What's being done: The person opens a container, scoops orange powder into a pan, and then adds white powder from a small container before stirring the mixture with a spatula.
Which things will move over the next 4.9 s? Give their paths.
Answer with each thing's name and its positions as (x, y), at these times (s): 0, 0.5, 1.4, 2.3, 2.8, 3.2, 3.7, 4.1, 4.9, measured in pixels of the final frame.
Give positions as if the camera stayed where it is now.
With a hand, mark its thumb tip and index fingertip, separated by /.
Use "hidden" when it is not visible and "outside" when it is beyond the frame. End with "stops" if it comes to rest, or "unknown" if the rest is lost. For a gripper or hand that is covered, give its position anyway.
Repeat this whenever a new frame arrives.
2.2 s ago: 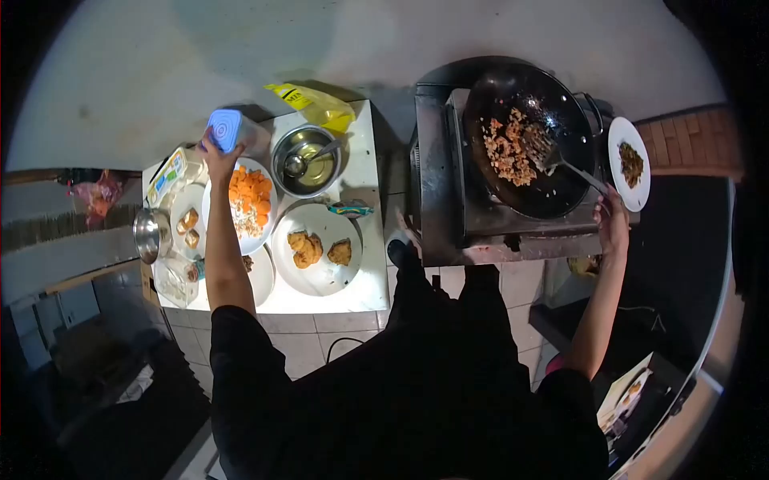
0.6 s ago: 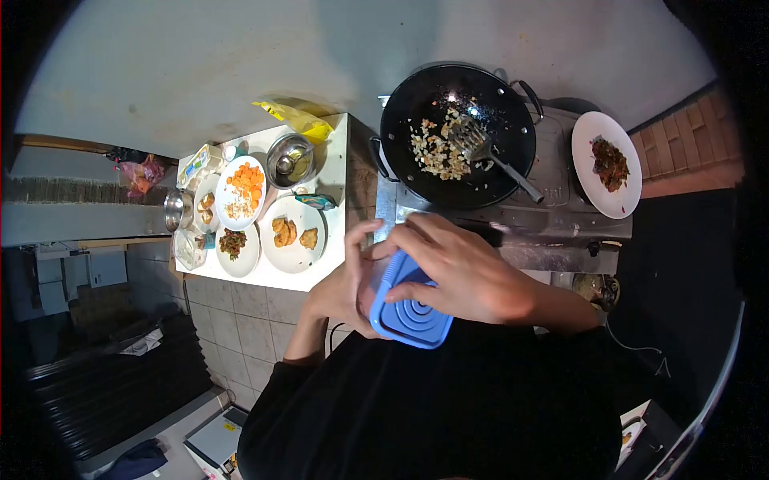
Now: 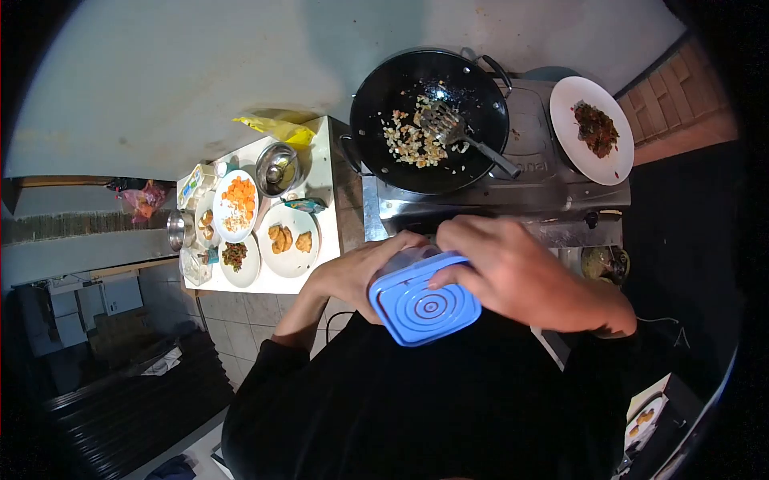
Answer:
tall clear container of orange powder: (408, 266) (407, 252) (400, 228) (368, 234) (363, 242) (369, 251) (380, 253) (379, 250) (365, 201)
blue square lid: (425, 300) (579, 212) (504, 175) stops
metal spoon: hidden (421, 238) (405, 229) (374, 230) (347, 256) (353, 267) (360, 276) (357, 275) (338, 227)
metal slotted spatula: (466, 139) (466, 139) (466, 139) (503, 166) (499, 169) (433, 131) (442, 134) (443, 138) (405, 144)
left hand: (388, 331)/(425, 242) (388, 301)/(389, 202) (411, 275)/(351, 189) (397, 283)/(295, 208) (397, 290)/(295, 215) (405, 298)/(307, 223) (410, 306)/(326, 228) (403, 304)/(330, 224) (395, 253)/(335, 173)
right hand: (443, 278)/(441, 251) (592, 231)/(598, 233) (465, 287)/(459, 256) (431, 192)/(414, 176) (407, 245)/(395, 187) (423, 211)/(396, 192) (430, 210)/(408, 194) (437, 207)/(417, 192) (392, 264)/(365, 251)

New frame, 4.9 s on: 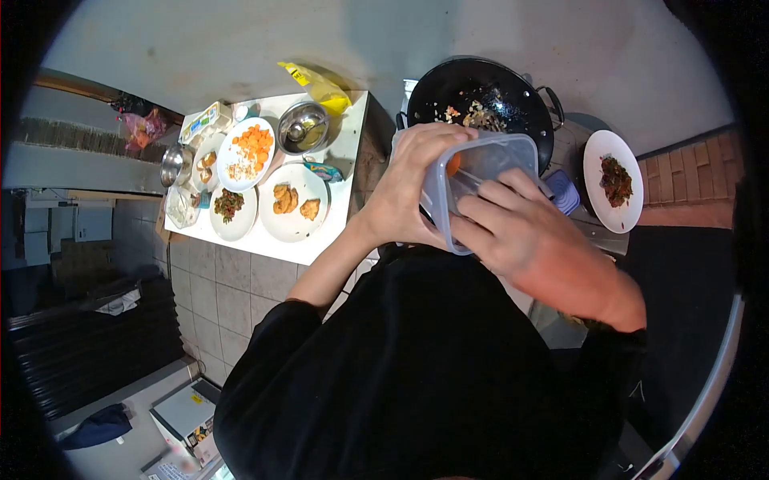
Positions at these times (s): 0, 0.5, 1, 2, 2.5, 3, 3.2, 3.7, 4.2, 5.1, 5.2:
tall clear container of orange powder: (471, 174) (435, 168) (429, 172) (446, 164) (440, 157) (438, 153) (438, 155) (392, 136) (391, 136) (403, 148) (399, 148)
metal spoon: (445, 190) (440, 158) (444, 163) (459, 155) (474, 149) (479, 151) (479, 153) (539, 117) (533, 114) (411, 158) (405, 159)
left hand: (472, 233)/(464, 137) (448, 224)/(403, 118) (448, 228)/(393, 137) (458, 205)/(429, 127) (450, 199)/(403, 118) (448, 193)/(400, 116) (447, 198)/(399, 118) (405, 173)/(357, 113) (403, 173)/(353, 114) (420, 189)/(362, 120) (414, 190)/(354, 121)
right hand: (485, 240)/(464, 221) (468, 199)/(464, 194) (481, 203)/(481, 197) (465, 168)/(476, 170) (521, 146)/(523, 154) (536, 144)/(535, 155) (539, 140)/(538, 157) (607, 129)/(593, 131) (566, 124)/(566, 130) (485, 141)/(495, 121) (540, 138)/(545, 127)

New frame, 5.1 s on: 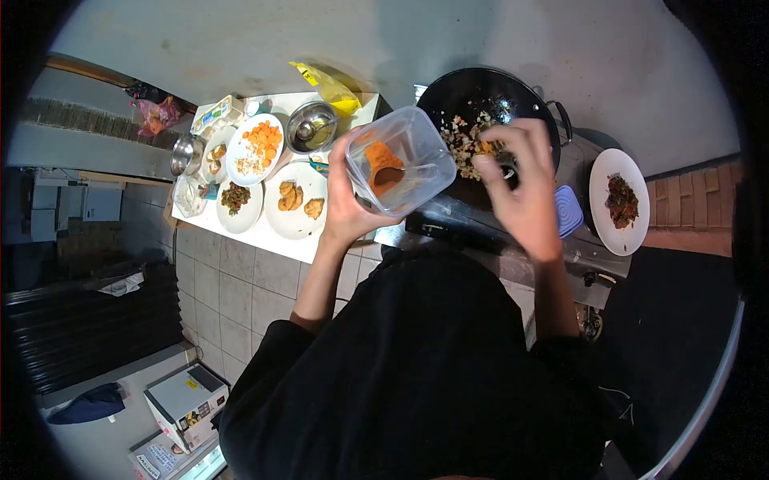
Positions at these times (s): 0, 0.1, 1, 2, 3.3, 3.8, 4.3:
tall clear container of orange powder: (399, 161) (394, 161) (410, 170) (417, 194) (291, 236) (280, 242) (279, 288)
blue square lid: (567, 211) (567, 211) (563, 205) (547, 198) (264, 200) (256, 202) (263, 250)
metal spoon: (406, 170) (400, 172) (422, 185) (428, 209) hidden hidden hidden
left hand: (414, 202)/(359, 131) (408, 202)/(350, 132) (413, 211)/(366, 139) (414, 246)/(386, 152) (257, 206)/(276, 191) (267, 228)/(256, 190) (279, 284)/(248, 234)
right hand: (479, 160)/(491, 140) (539, 158)/(546, 147) (549, 228)/(566, 191) (543, 255)/(583, 168) (271, 212)/(266, 203) (263, 221)/(268, 187) (276, 283)/(261, 222)

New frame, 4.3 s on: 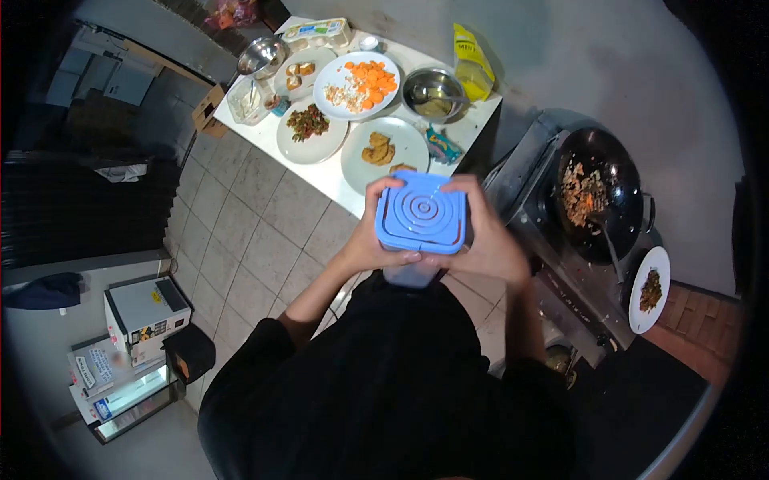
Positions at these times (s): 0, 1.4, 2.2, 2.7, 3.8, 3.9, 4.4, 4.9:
tall clear container of orange powder: (415, 262) (387, 37) (411, 52) stops
blue square lid: (422, 211) (404, 31) stops
left hand: (420, 257)/(394, 181) (289, 87)/(291, 77) (276, 94)/(280, 88) (269, 93)/(274, 89) (389, 139)/(398, 138) (401, 156)/(409, 155) (407, 179)/(415, 177) (408, 171)/(415, 170)
right hand: (430, 259)/(446, 182) (387, 32)/(381, 10) (373, 45)/(374, 44) (374, 44)/(377, 44) (613, 179)/(613, 179) (612, 178)/(613, 180) (615, 197)/(615, 198) (630, 184)/(628, 183)

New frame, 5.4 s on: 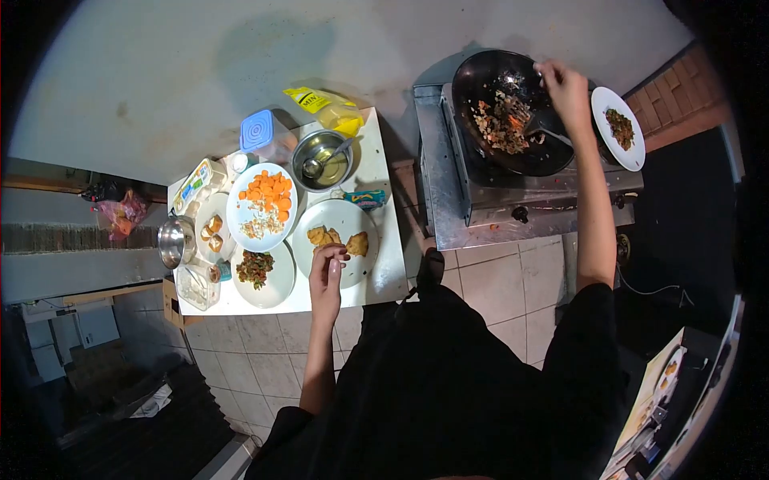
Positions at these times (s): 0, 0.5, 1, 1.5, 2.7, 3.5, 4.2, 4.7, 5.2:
small container with white flip lid: hidden hidden hidden hidden (219, 222) (496, 189) (492, 198) stops
left hand: (338, 259)/(345, 250) (288, 273)/(293, 266) (217, 304)/(220, 300) (216, 311)/(218, 307) (219, 229)/(211, 226) (475, 205)/(474, 221) (483, 225)/(485, 222) (486, 227)/(489, 225) (482, 228)/(481, 225)
right hand: (545, 73)/(541, 71) (527, 100)/(525, 84) (207, 198)/(209, 190) (213, 186)/(220, 185) (227, 249)/(234, 238) (512, 188)/(504, 161) (551, 178)/(545, 155) (532, 189)/(526, 179) (534, 185)/(530, 175)

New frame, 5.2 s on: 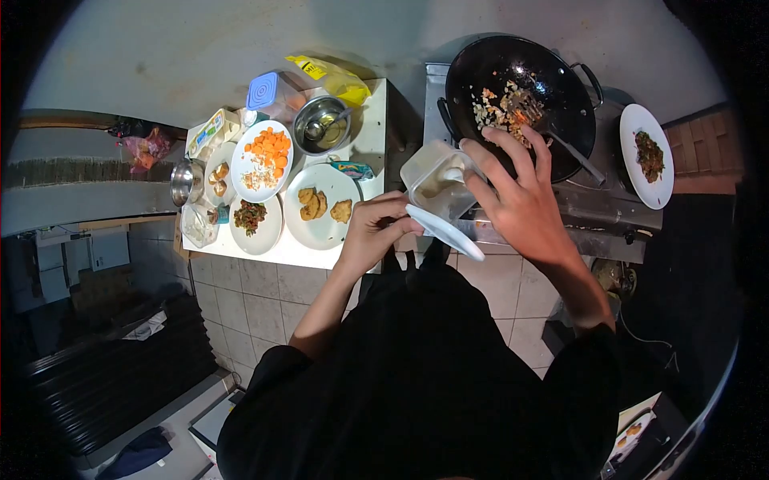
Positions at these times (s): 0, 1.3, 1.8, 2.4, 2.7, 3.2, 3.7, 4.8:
small container with white flip lid: (437, 192) (441, 191) (441, 192) (440, 196) (428, 190) (416, 195) (380, 187) (200, 310)
small white plastic spoon: (454, 175) (466, 189) (465, 192) (466, 194) (495, 177) (547, 100) (450, 147) (194, 305)
left hand: (421, 227)/(421, 223) (418, 227)/(420, 215) (418, 228)/(421, 217) (419, 230)/(421, 221) (412, 224)/(413, 219) (398, 227)/(400, 222) (363, 224)/(365, 220) (214, 331)/(214, 322)
right hand: (484, 194)/(482, 181) (482, 194)/(491, 184) (481, 199)/(491, 187) (482, 197)/(490, 189) (516, 173)/(518, 171) (556, 105)/(561, 96) (486, 151)/(490, 142) (190, 305)/(181, 305)

